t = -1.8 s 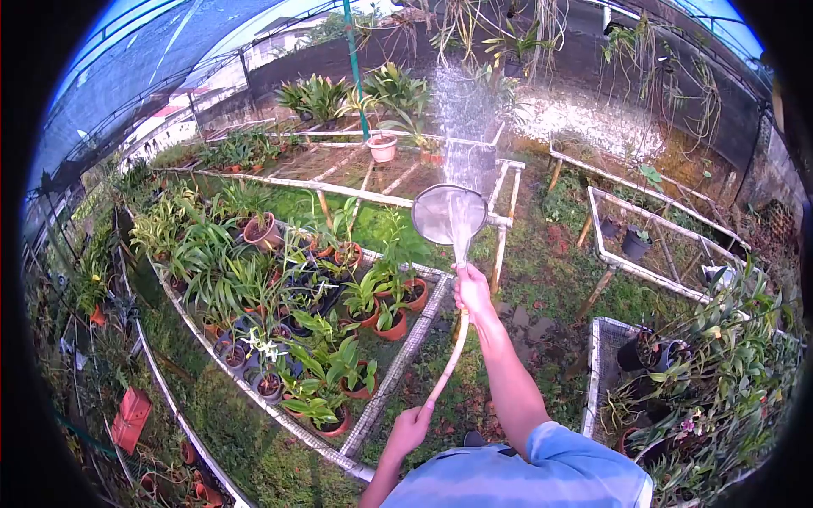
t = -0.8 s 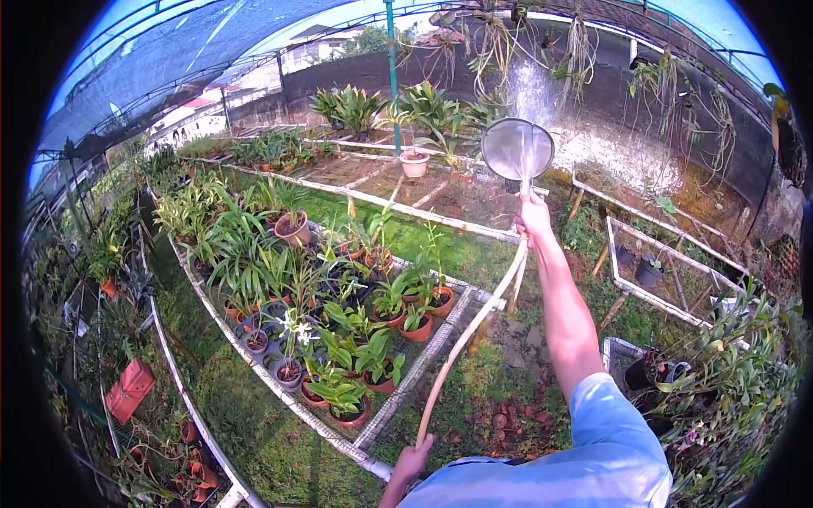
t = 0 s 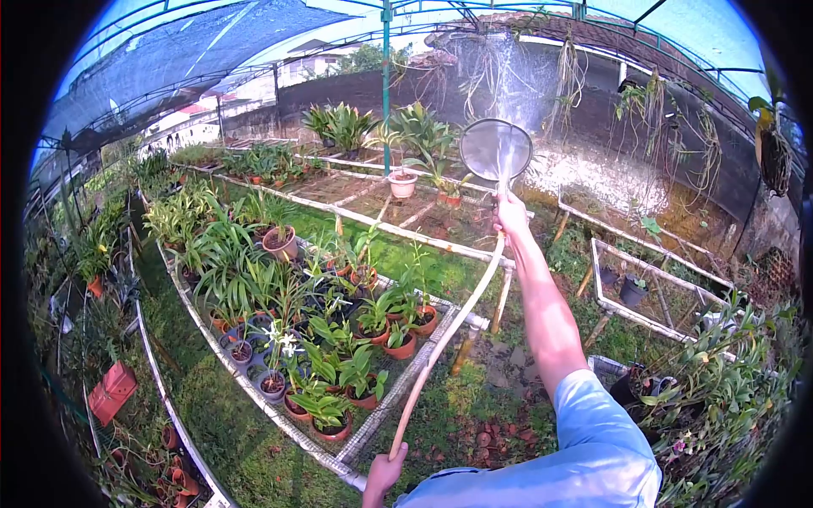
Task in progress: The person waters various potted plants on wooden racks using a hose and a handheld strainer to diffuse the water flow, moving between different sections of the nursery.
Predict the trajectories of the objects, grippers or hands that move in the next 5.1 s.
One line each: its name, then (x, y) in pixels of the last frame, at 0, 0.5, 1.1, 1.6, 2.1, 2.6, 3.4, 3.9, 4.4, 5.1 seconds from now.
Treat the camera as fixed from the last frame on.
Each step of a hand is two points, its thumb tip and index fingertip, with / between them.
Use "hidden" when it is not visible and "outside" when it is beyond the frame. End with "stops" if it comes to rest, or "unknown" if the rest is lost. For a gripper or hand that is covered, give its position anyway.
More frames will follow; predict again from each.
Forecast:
round metal mesh strainer: (495, 150) (486, 159) (447, 264) (524, 201) (547, 173) (521, 205) (469, 200) (485, 198) (508, 168) (526, 145)
beige garden hose: (451, 330) (443, 340) (416, 380) (490, 311) (536, 289) (503, 319) (397, 497) (331, 451) (376, 307) (437, 250)
left hand: (404, 446)/(397, 471) (402, 453)/(395, 477) (388, 443)/(384, 458) (443, 363)/(434, 394) (499, 347)/(489, 381) (462, 379)/(452, 410) outside outside (425, 353)/(442, 376) (400, 434)/(404, 441)
right hand: (501, 193)/(493, 196) (491, 205)/(484, 206) (449, 291)/(444, 293) (526, 226)/(523, 228) (552, 206)/(547, 206) (526, 235)/(520, 236) (479, 225)/(475, 227) (485, 222)/(486, 221) (497, 195)/(500, 196) (526, 170)/(522, 172)

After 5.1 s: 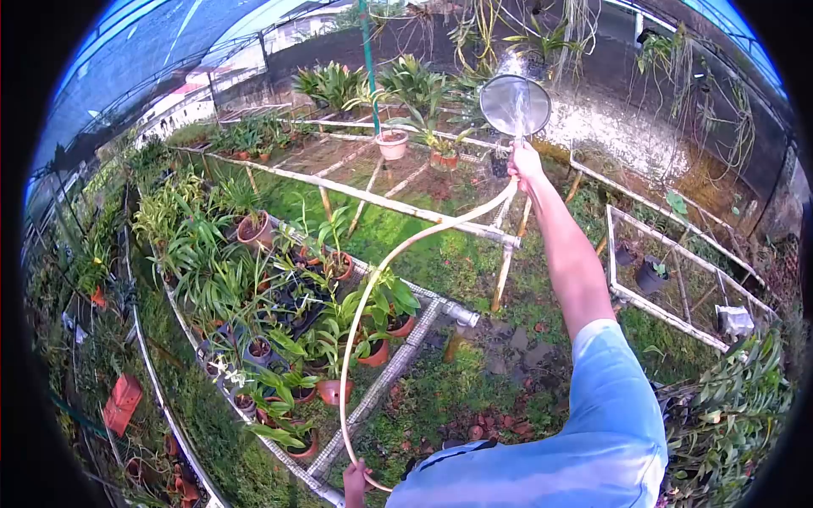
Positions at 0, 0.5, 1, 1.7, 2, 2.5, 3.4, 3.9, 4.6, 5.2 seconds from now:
round metal mesh strainer: (514, 105) (530, 125) (553, 137) (555, 119) (548, 113) (538, 120) (550, 94) (552, 86) (543, 79) (527, 72)
beige garden hose: (384, 265) (378, 270) (406, 220) (447, 197) (442, 197) (412, 198) (485, 166) (510, 138) (491, 115) (477, 117)
left hand: (361, 460)/(365, 467) (365, 461)/(369, 467) (387, 401)/(386, 401) (402, 377)/(402, 382) (395, 378)/(396, 385) (370, 355)/(376, 365) (438, 222)/(435, 236) (459, 178)/(459, 196) (445, 149)/(444, 163) (435, 155)/(437, 169)
right hand: (516, 142)/(509, 143) (524, 161)/(518, 162) (553, 171)/(548, 169) (557, 147)/(551, 148) (550, 141)/(543, 143) (538, 147)/(534, 146) (555, 114)/(552, 113) (556, 104)/(554, 103) (544, 92)/(542, 91) (532, 86)/(529, 85)

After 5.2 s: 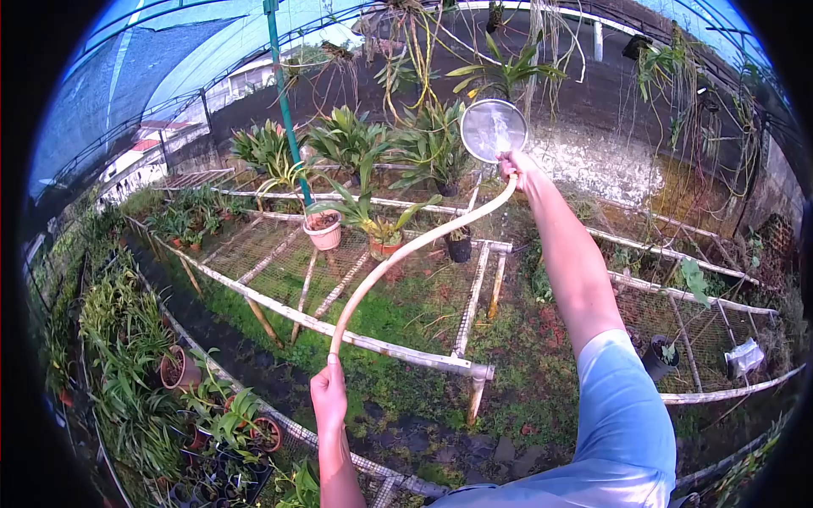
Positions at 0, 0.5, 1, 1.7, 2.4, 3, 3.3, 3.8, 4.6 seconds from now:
round metal mesh strainer: (493, 131) (519, 137) (528, 146) (529, 135) (548, 104) (498, 161) (482, 136) (491, 111) (494, 224)
beige garden hose: (403, 253) (439, 265) (457, 277) (465, 295) (498, 320) (412, 421) (384, 443) (405, 500) outside
left hand: (331, 358)/(337, 388) (363, 381)/(371, 408) (381, 404)/(389, 429) (397, 421)/(406, 446) (428, 456)/(434, 480) outside outside outside outside
right hand: (502, 155)/(498, 155) (523, 162)/(520, 162) (522, 173)/(520, 174) (532, 166)/(528, 166) (554, 147)/(544, 145) (512, 211)/(500, 211) (497, 204)/(483, 204) (514, 201)/(493, 199) (520, 382)/(482, 366)

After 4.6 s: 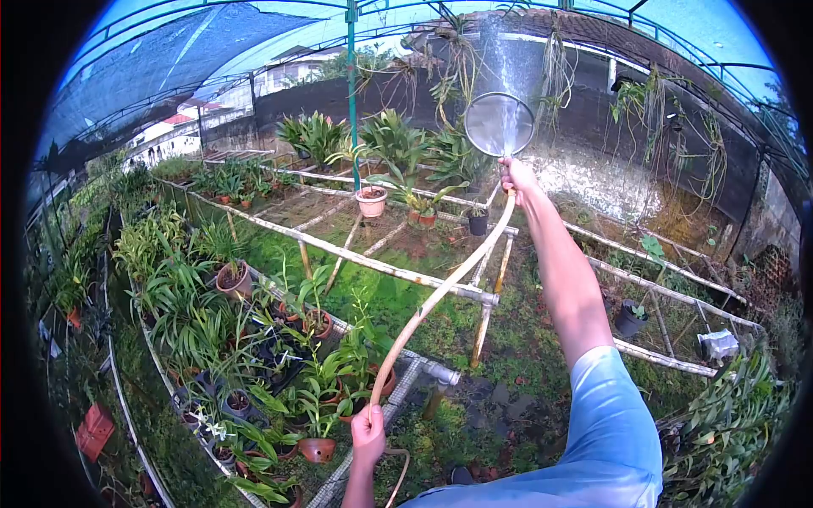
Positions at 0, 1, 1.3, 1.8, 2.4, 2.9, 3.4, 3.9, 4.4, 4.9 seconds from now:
round metal mesh strainer: (499, 124) (492, 113) (495, 111) (507, 127) (523, 188) (526, 190) (487, 185) (441, 152) (403, 195) (382, 166)
beige garden hose: (441, 291) (437, 291) (435, 289) (434, 301) (441, 316) (441, 324) (415, 340) (377, 331) (353, 358) (348, 327)
left hand: (375, 406)/(378, 426) (377, 409)/(379, 428) (378, 409)/(380, 428) (372, 417)/(377, 435) (365, 414)/(371, 432) (366, 420)/(373, 437) (348, 436)/(359, 449) (326, 445)/(341, 457) (312, 461)/(327, 473) (319, 439)/(334, 451)
right hand: (506, 161)/(498, 160) (501, 151)/(495, 151) (499, 149)/(493, 149) (509, 163)/(503, 164) (527, 215)/(523, 214) (532, 219)/(526, 218) (492, 219)/(495, 222) (448, 194)/(441, 194) (413, 228)/(409, 230) (392, 197)/(388, 199)

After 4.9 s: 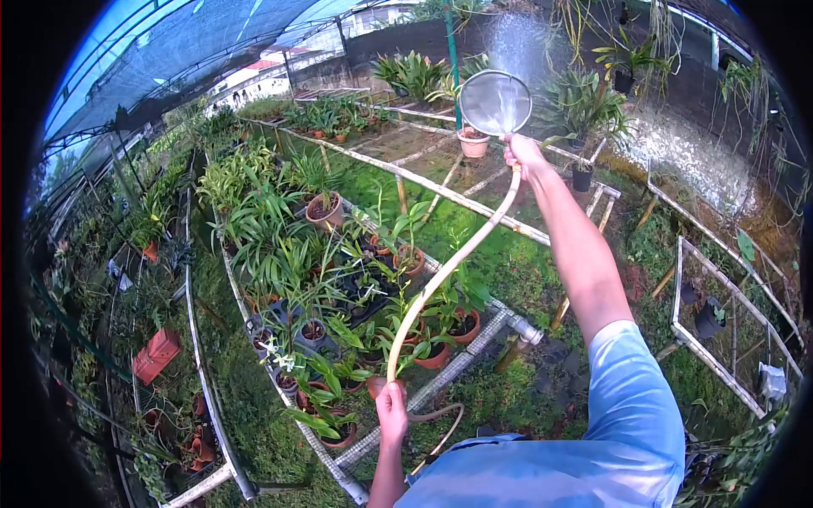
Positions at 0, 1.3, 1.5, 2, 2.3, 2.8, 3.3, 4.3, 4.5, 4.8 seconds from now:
round metal mesh strainer: (495, 103) (495, 73) (496, 127) (509, 206) (507, 225) (494, 235) (573, 236) (546, 195) (551, 182) (534, 177)
beige garden hose: (446, 271) (468, 217) (471, 254) (473, 322) (474, 350) (480, 370) (557, 343) (559, 290) (559, 268) (561, 254)
left hand: (391, 384)/(404, 399) (433, 325)/(442, 340) (428, 341)/(432, 355) (403, 383)/(410, 398) (414, 396)/(417, 412) (431, 421)/(423, 437) (508, 389)/(504, 402) (531, 337)/(532, 352) (537, 314)/(539, 330) (550, 295)/(550, 313)
right hand: (505, 137)/(501, 139) (503, 103)/(498, 105) (505, 152)/(502, 153) (511, 237)/(509, 240) (508, 258)/(503, 259) (505, 271)/(499, 271) (577, 268)/(571, 268) (558, 223)/(554, 224) (557, 207)/(555, 208) (547, 198)/(543, 201)

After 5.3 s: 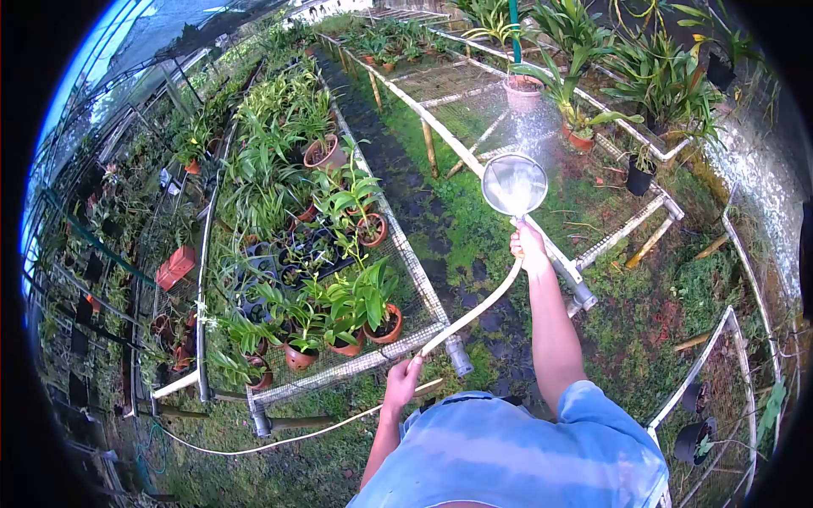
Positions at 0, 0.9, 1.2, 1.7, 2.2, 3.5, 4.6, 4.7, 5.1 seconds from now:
round metal mesh strainer: (514, 184) (445, 182) (463, 185) (527, 192) (550, 216) (555, 135) (643, 195) stops
beige garden hose: (480, 309) (445, 321) (445, 317) (487, 319) (489, 343) (559, 236) (607, 284) (608, 281) (607, 276)
left hand: (419, 359)/(417, 376) (391, 374)/(392, 388) (389, 376)/(391, 391) (428, 370)/(421, 384) (439, 376)/(431, 387) (535, 272)/(530, 291) (589, 300)/(588, 308) (593, 296)/(592, 304) (593, 290)/(592, 297)
right hand: (518, 222)/(513, 223) (467, 221)/(461, 222) (472, 222)/(467, 222) (527, 230)/(521, 231) (541, 259)/(535, 258) (561, 169)/(556, 170) (634, 234)/(626, 233) stops

